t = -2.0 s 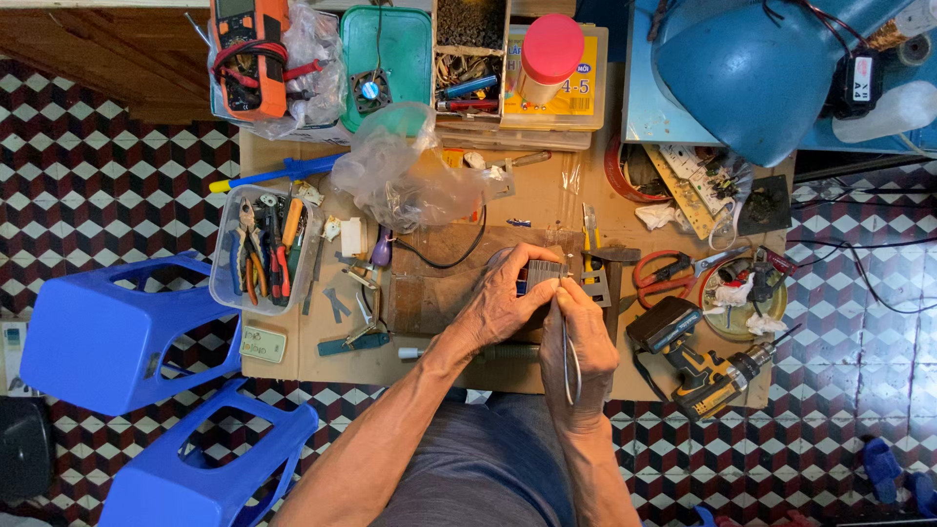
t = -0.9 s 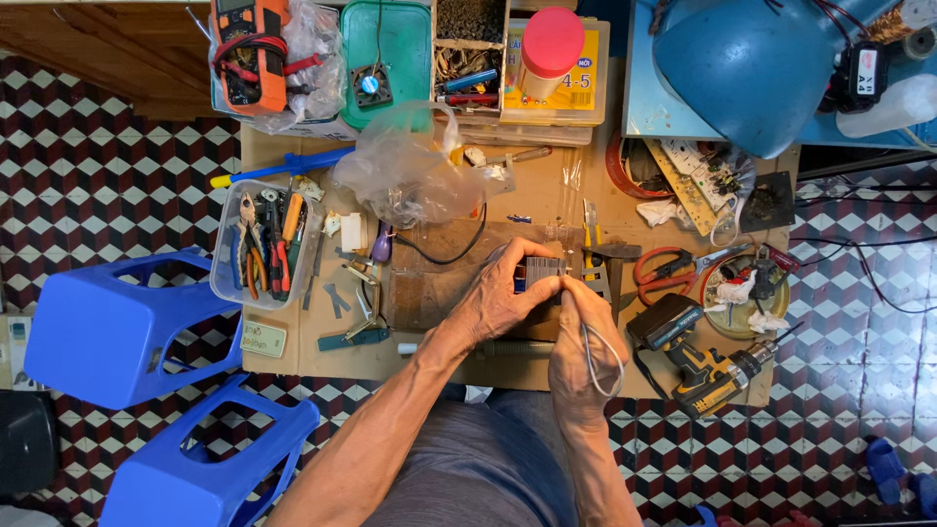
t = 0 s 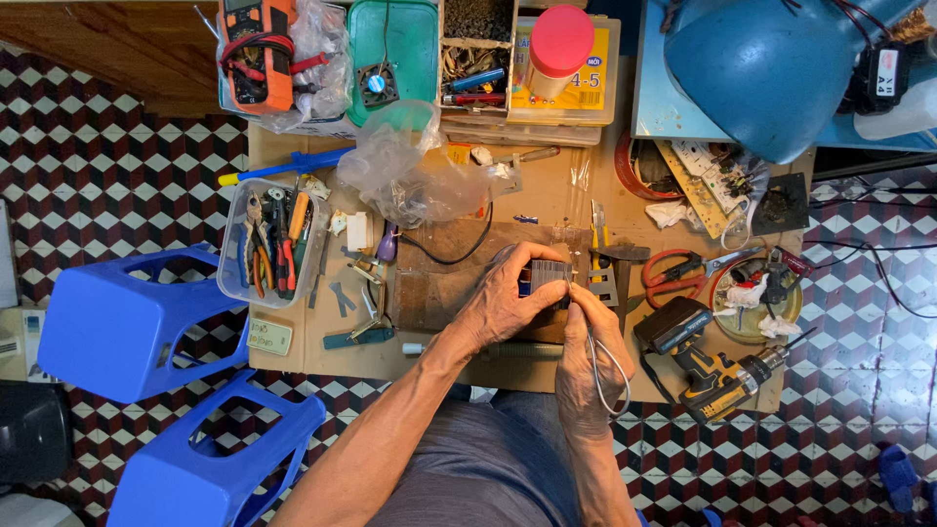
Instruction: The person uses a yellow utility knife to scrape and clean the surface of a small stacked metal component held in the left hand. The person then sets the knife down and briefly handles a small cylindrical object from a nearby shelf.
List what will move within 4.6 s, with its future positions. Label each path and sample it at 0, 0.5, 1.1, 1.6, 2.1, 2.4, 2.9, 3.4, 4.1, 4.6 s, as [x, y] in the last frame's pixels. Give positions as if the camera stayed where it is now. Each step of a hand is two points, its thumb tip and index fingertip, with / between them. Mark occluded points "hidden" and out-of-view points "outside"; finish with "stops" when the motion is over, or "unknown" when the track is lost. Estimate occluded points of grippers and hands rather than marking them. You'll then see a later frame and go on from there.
looped white wire: [606, 366] [611, 361] [612, 359] [596, 365] [597, 367] [601, 363] [572, 359] [591, 356] [629, 347] [577, 357]
right hand: [574, 309]/[575, 287] [579, 304]/[581, 284] [579, 303]/[580, 283] [569, 306]/[569, 288] [569, 308]/[577, 288] [571, 304]/[577, 285] [562, 301]/[567, 289] [567, 302]/[572, 286] [586, 292]/[580, 285] [559, 297]/[563, 285]

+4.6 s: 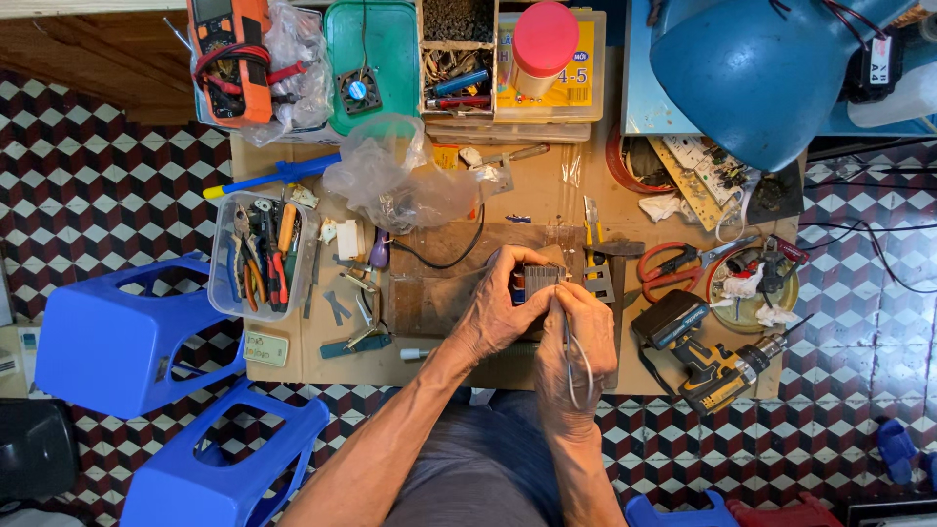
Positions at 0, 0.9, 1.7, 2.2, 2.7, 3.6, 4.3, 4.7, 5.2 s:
looped white wire: [577, 363] [641, 314] [600, 354] [581, 368] [609, 360] [610, 357] [603, 355] [596, 342] hidden
right hand: [556, 302]/[560, 289] [577, 279]/[579, 273] [563, 295]/[567, 293] [557, 300]/[566, 297] [568, 300]/[575, 297] [568, 298]/[574, 291] [564, 290]/[568, 284] [567, 284]/[573, 283] [655, 289]/[664, 276]

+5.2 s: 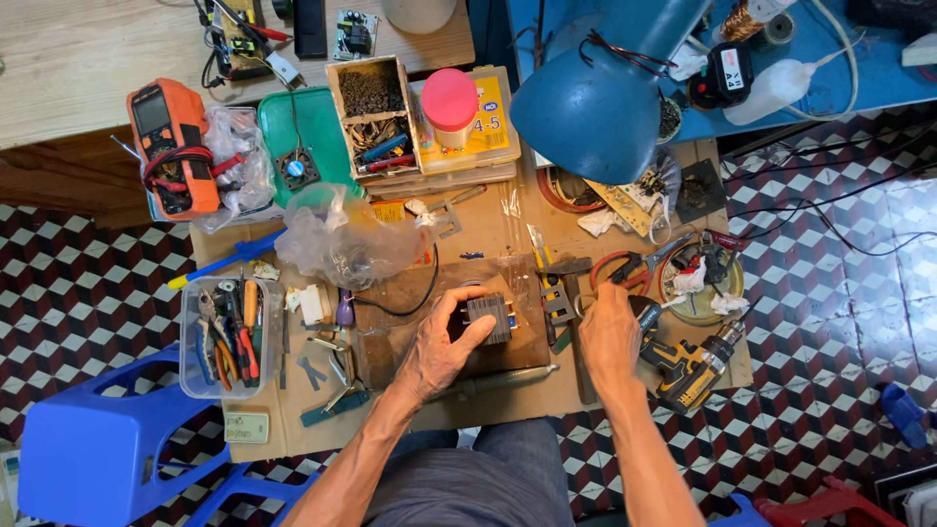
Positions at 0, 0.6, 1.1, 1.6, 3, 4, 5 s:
yellow utility knife: [540, 259] [540, 259] [540, 272] [579, 337] [525, 397] stops
right hand: [595, 304]/[600, 290] [539, 247]/[552, 245] [538, 252]/[551, 249] [612, 295]/[602, 284] [522, 348]/[509, 319] stops

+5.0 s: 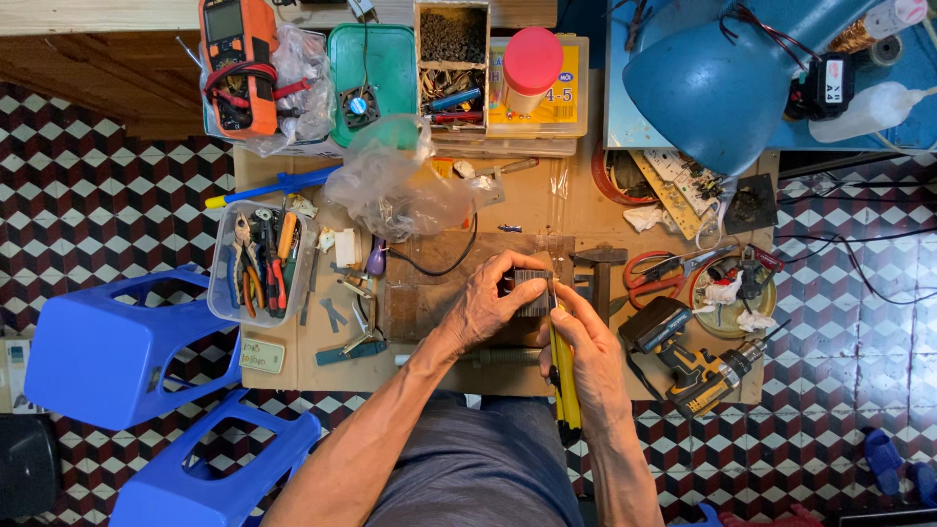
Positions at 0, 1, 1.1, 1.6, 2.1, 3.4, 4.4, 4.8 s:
yellow utility knife: [562, 363] [549, 356] stops
right hand: [561, 313]/[548, 288] [542, 309]/[544, 282] [546, 308]/[544, 283] [544, 309]/[546, 283] [543, 309]/[544, 281] [542, 309]/[543, 283] [536, 316]/[548, 293] [542, 325]/[548, 298]

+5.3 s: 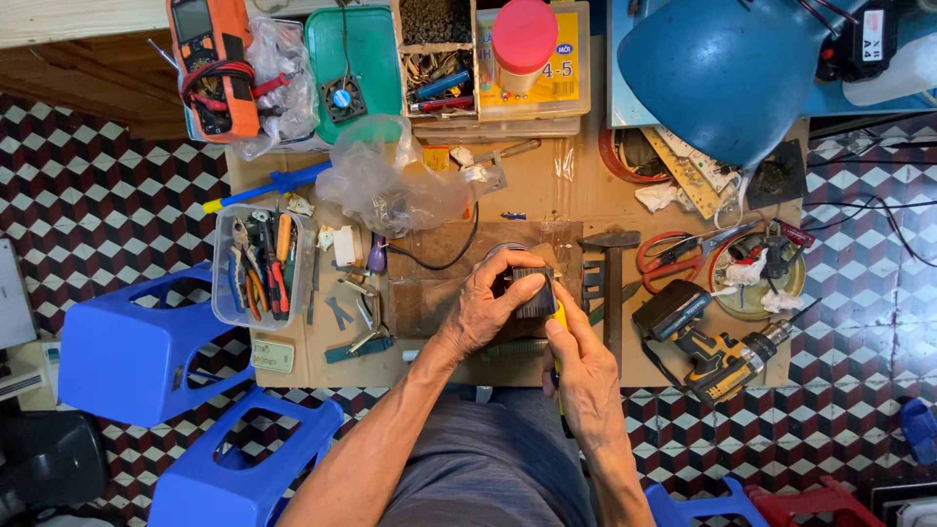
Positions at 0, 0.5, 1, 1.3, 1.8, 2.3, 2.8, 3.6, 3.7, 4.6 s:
yellow utility knife: [561, 353] [561, 358] [559, 360] [559, 360] [559, 359] [557, 358] [556, 350] [583, 379] [587, 380] [597, 371]
right hand: [554, 323]/[557, 286] [559, 325]/[556, 286] [558, 326]/[556, 286] [557, 326]/[556, 286] [556, 325]/[557, 287] [548, 325]/[559, 285] [545, 313]/[553, 279] [587, 392]/[578, 352] [593, 387]/[576, 362] [594, 378]/[576, 389]

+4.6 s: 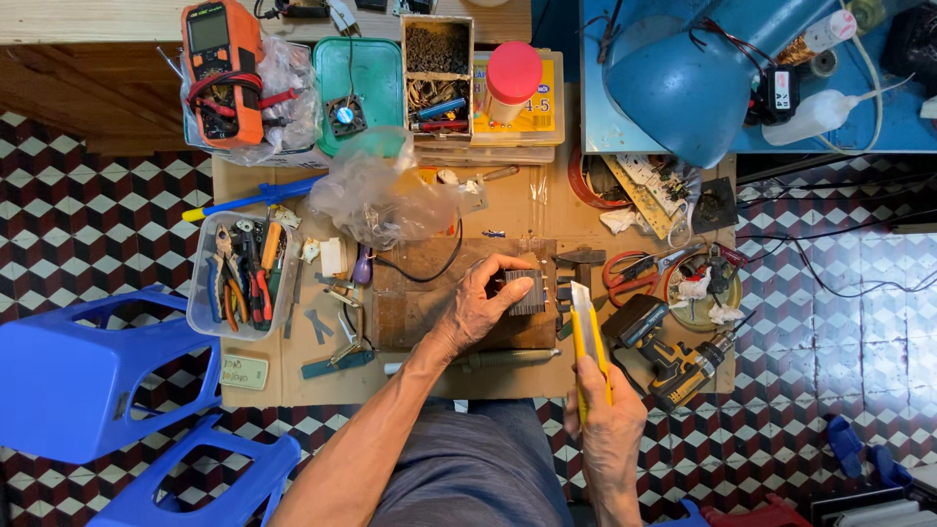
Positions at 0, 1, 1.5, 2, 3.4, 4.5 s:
yellow utility knife: [590, 356] [609, 346] [569, 342] [558, 353] [550, 349] [546, 346]
right hand: [588, 361]/[571, 376] [615, 344]/[597, 351] [577, 325]/[568, 308] [558, 328]/[551, 306] [553, 318]/[539, 300] [547, 321]/[539, 301]

